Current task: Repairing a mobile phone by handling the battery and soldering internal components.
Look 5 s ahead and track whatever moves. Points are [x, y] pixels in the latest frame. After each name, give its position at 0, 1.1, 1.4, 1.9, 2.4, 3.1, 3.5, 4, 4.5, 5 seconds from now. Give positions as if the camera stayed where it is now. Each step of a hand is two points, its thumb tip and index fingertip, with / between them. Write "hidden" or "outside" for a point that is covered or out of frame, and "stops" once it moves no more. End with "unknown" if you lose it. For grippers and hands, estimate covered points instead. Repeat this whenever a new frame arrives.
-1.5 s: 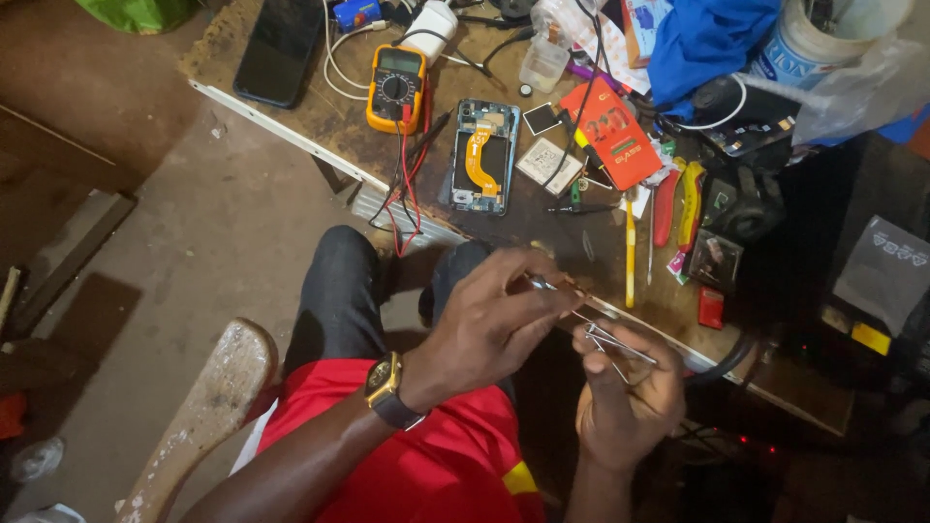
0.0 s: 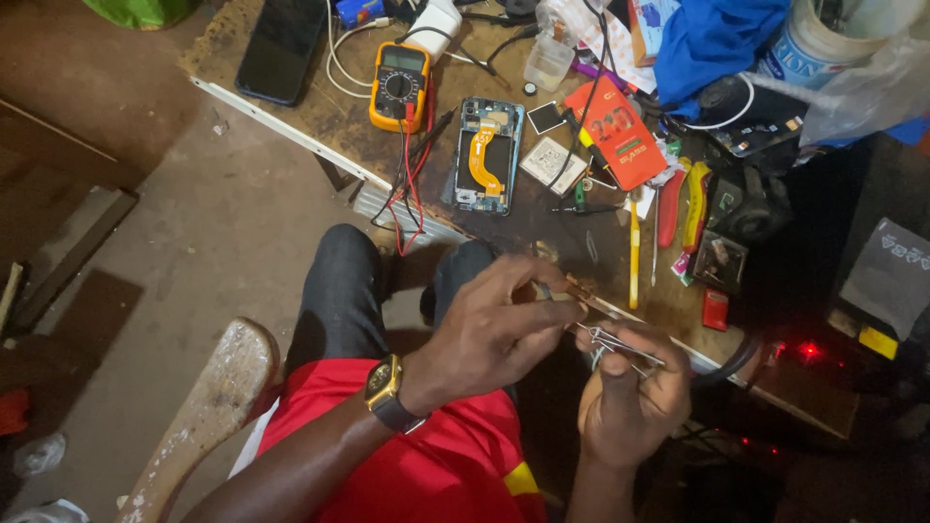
metal nail clipper: [625, 347] [622, 335] [621, 329] [622, 326] [621, 329] [621, 327] [601, 343] [581, 335] hidden hidden
black cable with stripped wire ends: [580, 324] [581, 325] [581, 325] [582, 324] [581, 325] [582, 319] [558, 314] [549, 305] [543, 302] [537, 311]
left hand: [563, 316]/[577, 313] [574, 330]/[582, 319] [572, 336]/[579, 322] [576, 335]/[580, 328] [572, 331]/[580, 325] [562, 325]/[580, 315] [559, 297]/[566, 294] [548, 301]/[554, 295] [515, 262]/[518, 295] [543, 292]/[520, 319]
right hand: [612, 357]/[631, 339] [624, 339]/[622, 329] [625, 341]/[616, 326] [626, 342]/[617, 320] [622, 339]/[622, 325] [604, 338]/[624, 324] [584, 346]/[592, 334] [553, 322]/[553, 315] [561, 320]/[563, 309] [553, 323]/[557, 313]

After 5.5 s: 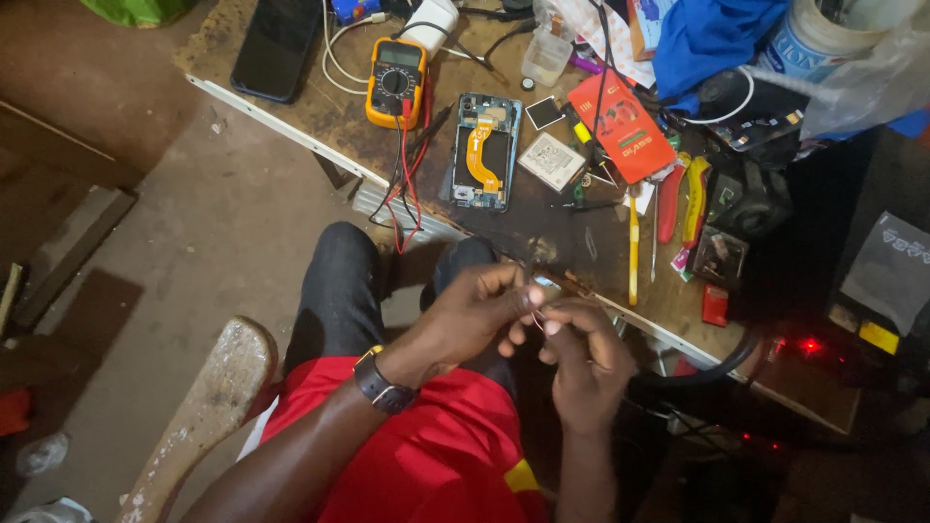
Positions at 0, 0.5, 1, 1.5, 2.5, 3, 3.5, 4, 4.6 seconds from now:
metal nail clipper: hidden hidden hidden hidden [582, 350] [577, 351] [575, 347] [597, 275] [581, 211]
black cable with stripped wire ends: [533, 309] [535, 312] [533, 309] [536, 310] [535, 307] [539, 307] [538, 308] [524, 289] [515, 269]
left hand: [543, 292]/[526, 315] [546, 297]/[527, 317] [542, 292]/[517, 314] [547, 295]/[521, 316] [541, 289]/[521, 307] [549, 290]/[525, 313] [544, 292]/[525, 310] [529, 276]/[515, 290] [523, 259]/[518, 272]
right hand: [555, 322]/[546, 317] [570, 326]/[551, 319] [567, 325]/[554, 325] [557, 325]/[552, 312] [558, 325]/[562, 315] [552, 325]/[555, 325] [550, 329]/[550, 327] [576, 260]/[577, 251] [565, 212]/[574, 185]

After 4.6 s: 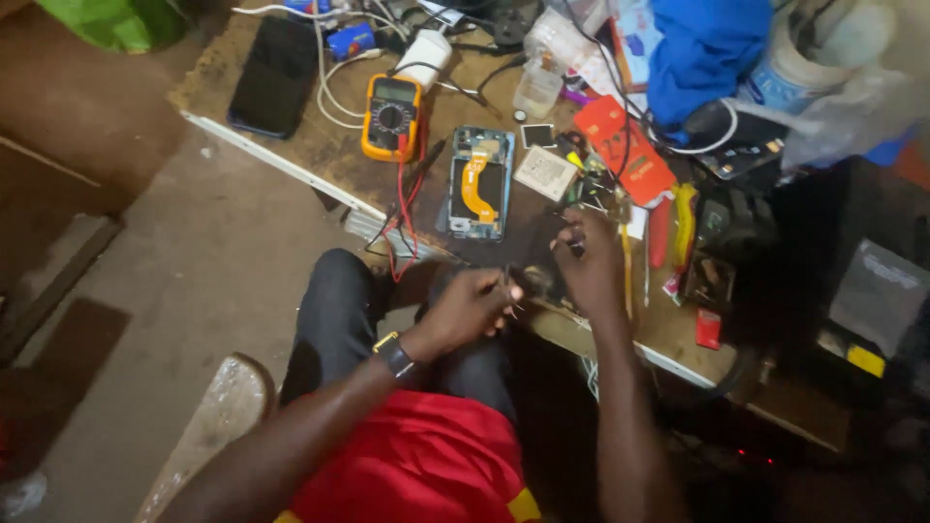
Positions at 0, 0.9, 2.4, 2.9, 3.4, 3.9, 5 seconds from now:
metal nail clipper: [573, 240] hidden [593, 197] stops
black cable with stripped wire ends: [510, 299] [497, 290] [500, 294] [556, 245] [557, 236] [558, 237] [545, 260]
left hand: [518, 289]/[513, 301] [496, 287]/[512, 287] [505, 291]/[513, 264] [507, 312]/[510, 280] [530, 276]/[539, 251] [543, 259]/[553, 245] [539, 257]/[542, 258]
right hand: [557, 241]/[565, 215] [605, 252]/[612, 235] [585, 280]/[584, 275] [601, 195]/[617, 187] [701, 130]/[714, 110] [591, 246]/[583, 233] [547, 267]/[551, 256]

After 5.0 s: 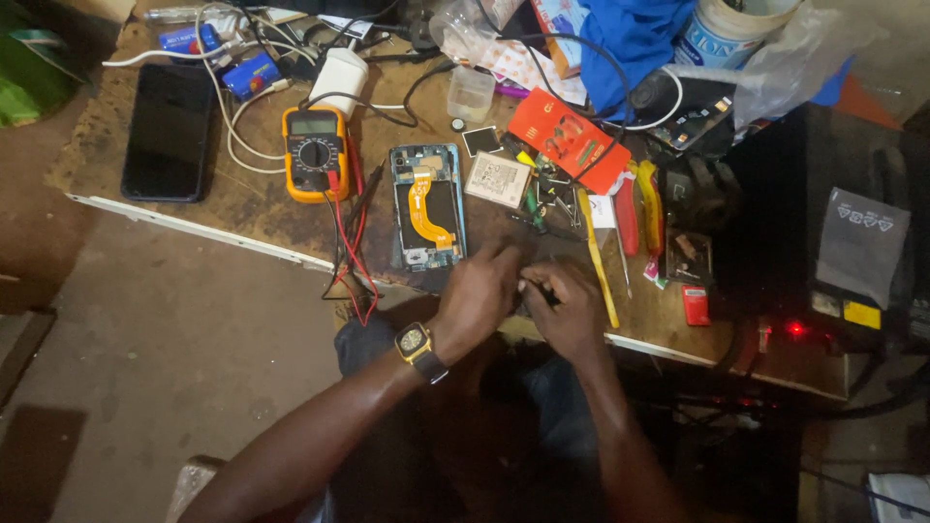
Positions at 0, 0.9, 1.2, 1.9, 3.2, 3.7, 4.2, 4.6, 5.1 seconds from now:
black cable with stripped wire ends: [522, 273] [514, 272] [512, 271] [512, 267] [507, 265] [498, 265] stops
left hand: [515, 271]/[518, 271] [506, 275]/[513, 265] [507, 274]/[515, 265] [508, 284]/[519, 259] [493, 273]/[517, 255] [505, 282]/[507, 272] [511, 426]/[515, 423] [531, 394]/[534, 385] [504, 402]/[507, 395]
right hand: [525, 280]/[527, 268] [538, 290]/[524, 277] [532, 294]/[519, 280] [533, 291]/[514, 275] [546, 279]/[524, 266] [594, 327]/[581, 322] [521, 404]/[516, 394] [528, 326]/[527, 331] [529, 311]/[528, 316]

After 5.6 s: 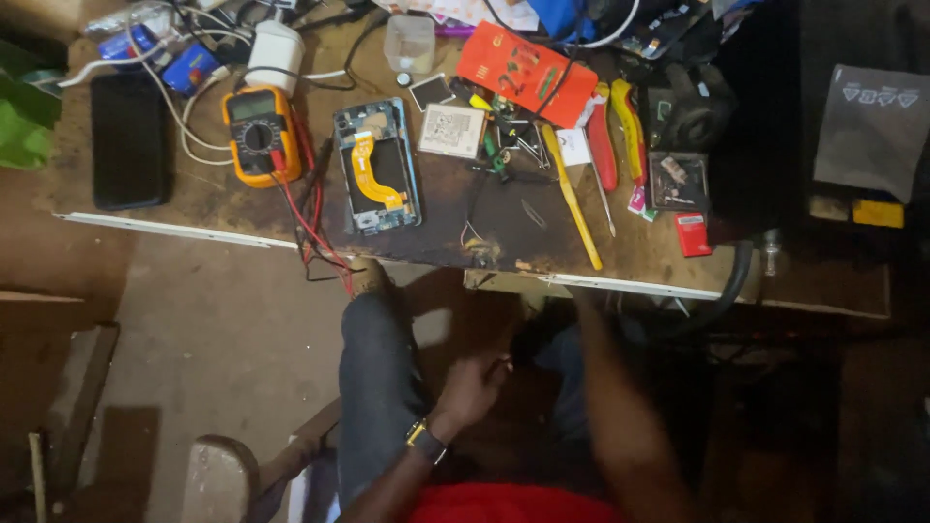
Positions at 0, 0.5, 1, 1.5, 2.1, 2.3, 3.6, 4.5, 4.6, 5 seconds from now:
small white solder wire spool: hidden [513, 362] [486, 366] [445, 344] [452, 350] [458, 354] [471, 340] [474, 346] stops
left hand: [503, 368]/[511, 359] [498, 383]/[497, 338] [489, 395]/[491, 365] [443, 351]/[452, 332] [449, 348]/[463, 335] [459, 345]/[470, 335] [462, 369]/[454, 342] [478, 377]/[469, 356] [478, 377]/[465, 355] [474, 377]/[458, 353]
right hand: [552, 271]/[550, 280] [514, 385]/[519, 376] [510, 396]/[514, 375] [450, 385]/[463, 329] [446, 381]/[474, 320] [455, 376]/[477, 322] [492, 362]/[501, 341] stops

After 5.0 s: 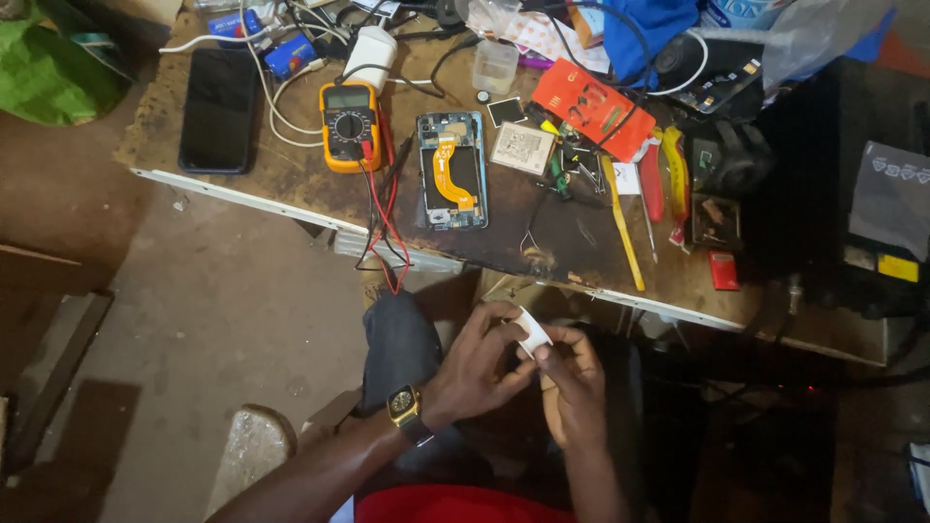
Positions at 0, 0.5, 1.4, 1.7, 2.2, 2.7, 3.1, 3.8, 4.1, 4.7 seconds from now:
small white solder wire spool: [532, 333] [532, 334] [531, 340] [532, 362] [517, 339] [517, 339] [519, 356] hidden hidden [496, 306]
opened phone with orange flex cable: [452, 170] [452, 170] [452, 170] [452, 170] [452, 170] [452, 170] [452, 170] [450, 163] [461, 155] [475, 153]
left hand: [533, 358]/[526, 332] [536, 360]/[525, 332] [527, 366]/[527, 332] [528, 369]/[534, 344] [516, 327]/[504, 327] [513, 329]/[503, 329] [533, 342]/[530, 340] [520, 316]/[521, 322] [517, 324]/[519, 339] [491, 287]/[504, 289]
right hand: [541, 350]/[545, 333] [539, 352]/[537, 330] [550, 355]/[540, 338] [561, 349]/[553, 337] [527, 373]/[514, 372] [541, 362]/[528, 357] [548, 363]/[532, 360] [434, 210]/[462, 163] [436, 210]/[468, 151] [470, 202]/[493, 140]

